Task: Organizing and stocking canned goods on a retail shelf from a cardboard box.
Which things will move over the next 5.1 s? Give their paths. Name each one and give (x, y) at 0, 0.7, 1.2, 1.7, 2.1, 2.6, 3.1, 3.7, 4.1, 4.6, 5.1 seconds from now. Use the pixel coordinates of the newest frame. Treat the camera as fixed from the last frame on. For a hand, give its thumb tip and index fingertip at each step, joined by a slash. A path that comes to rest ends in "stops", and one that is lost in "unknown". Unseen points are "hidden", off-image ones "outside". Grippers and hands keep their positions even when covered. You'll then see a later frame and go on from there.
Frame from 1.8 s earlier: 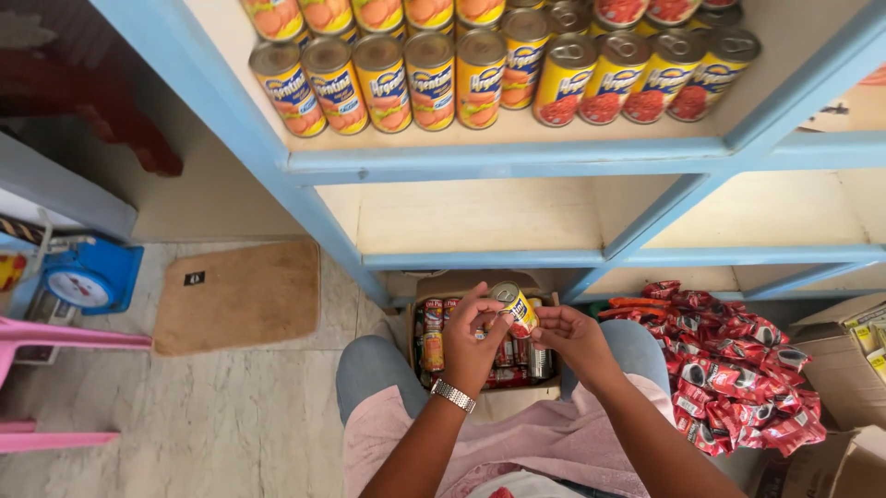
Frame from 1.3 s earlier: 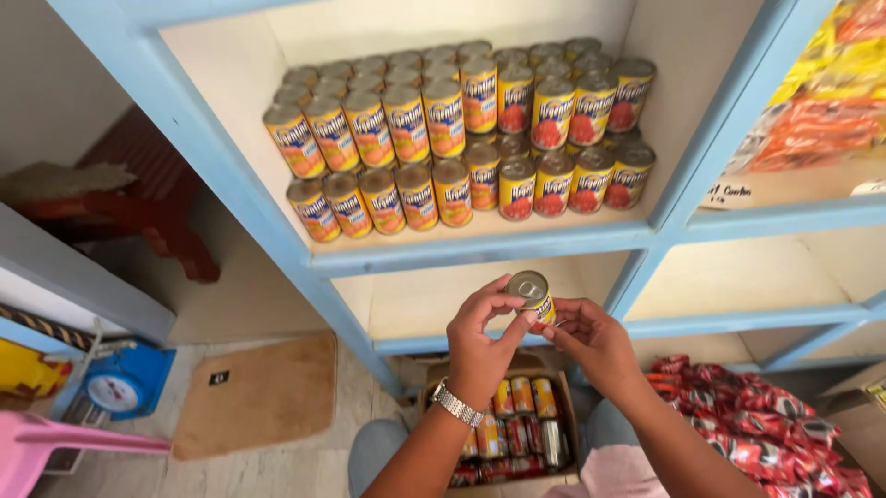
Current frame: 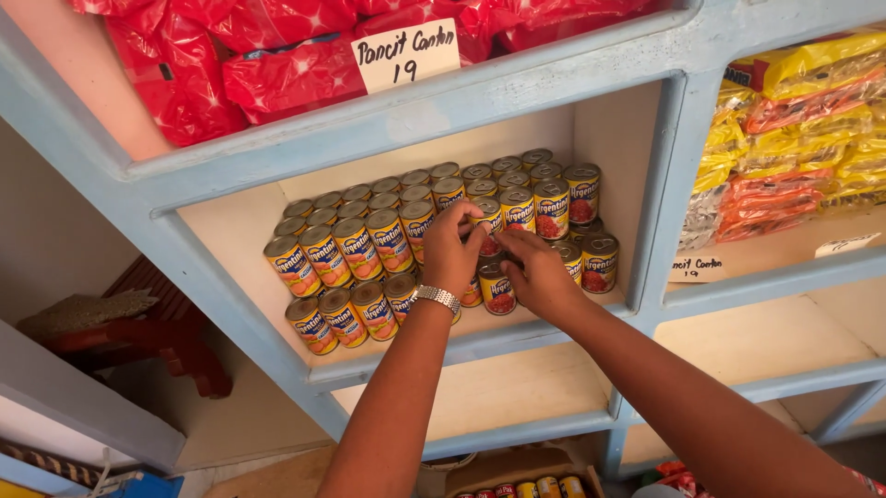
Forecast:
unlabeled silver can: outside outside outside outside outside outside outside outside outside outside (535, 486)
left hand: (489, 223)/(479, 214) (491, 249)/(476, 218) (512, 485)/(513, 460) outside outside outside outside outside outside outside/(505, 496) outside/(501, 475)
right hand: (506, 265)/(497, 233) (515, 274)/(501, 243) (536, 478)/(521, 462) outside/(538, 485) outside outside outside outside outside outside/(521, 492) (560, 493)/(560, 461)

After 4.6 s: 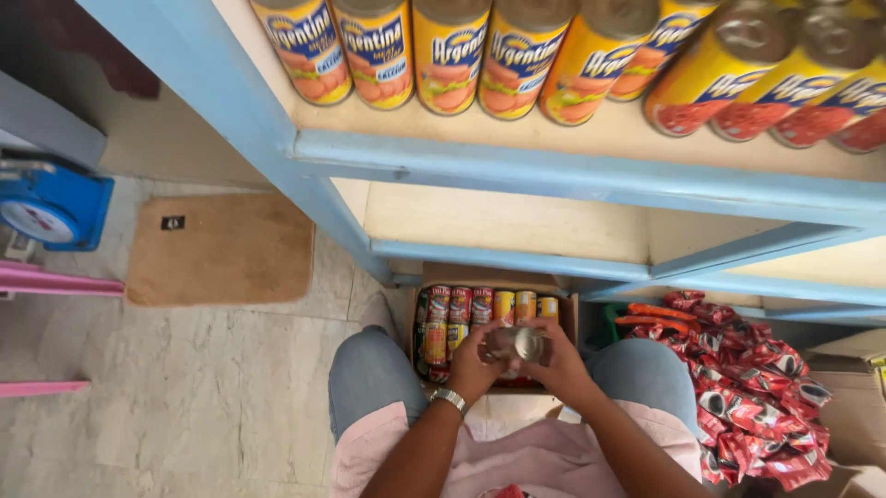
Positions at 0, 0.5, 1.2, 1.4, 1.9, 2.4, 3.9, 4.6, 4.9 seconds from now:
unlabeled silver can: (518, 344) (568, 349) (629, 368) (649, 382) (654, 370) (667, 356) outside outside outside
left hand: (512, 363)/(499, 322) (541, 367)/(523, 320) (606, 393)/(585, 329) (631, 403)/(629, 343) (643, 398)/(648, 343) (649, 384)/(663, 346) (649, 12)/outside outside (620, 4)/outside
right hand: (515, 366)/(523, 327) (586, 354)/(590, 319) (631, 343)/(615, 314) (629, 338)/(611, 309) (620, 324)/(603, 292) (632, 313)/(603, 279) (586, 69)/(633, 0) (584, 52)/(621, 4) (585, 57)/outside

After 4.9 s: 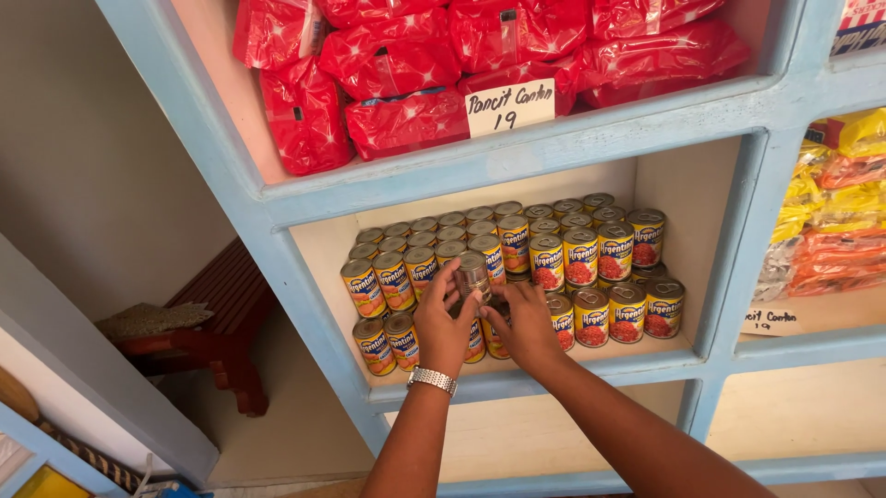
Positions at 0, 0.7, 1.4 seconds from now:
left hand: (478, 293)/(456, 258) outside/(512, 479) outside
right hand: (485, 310)/(496, 286) (586, 480)/(579, 456) outside

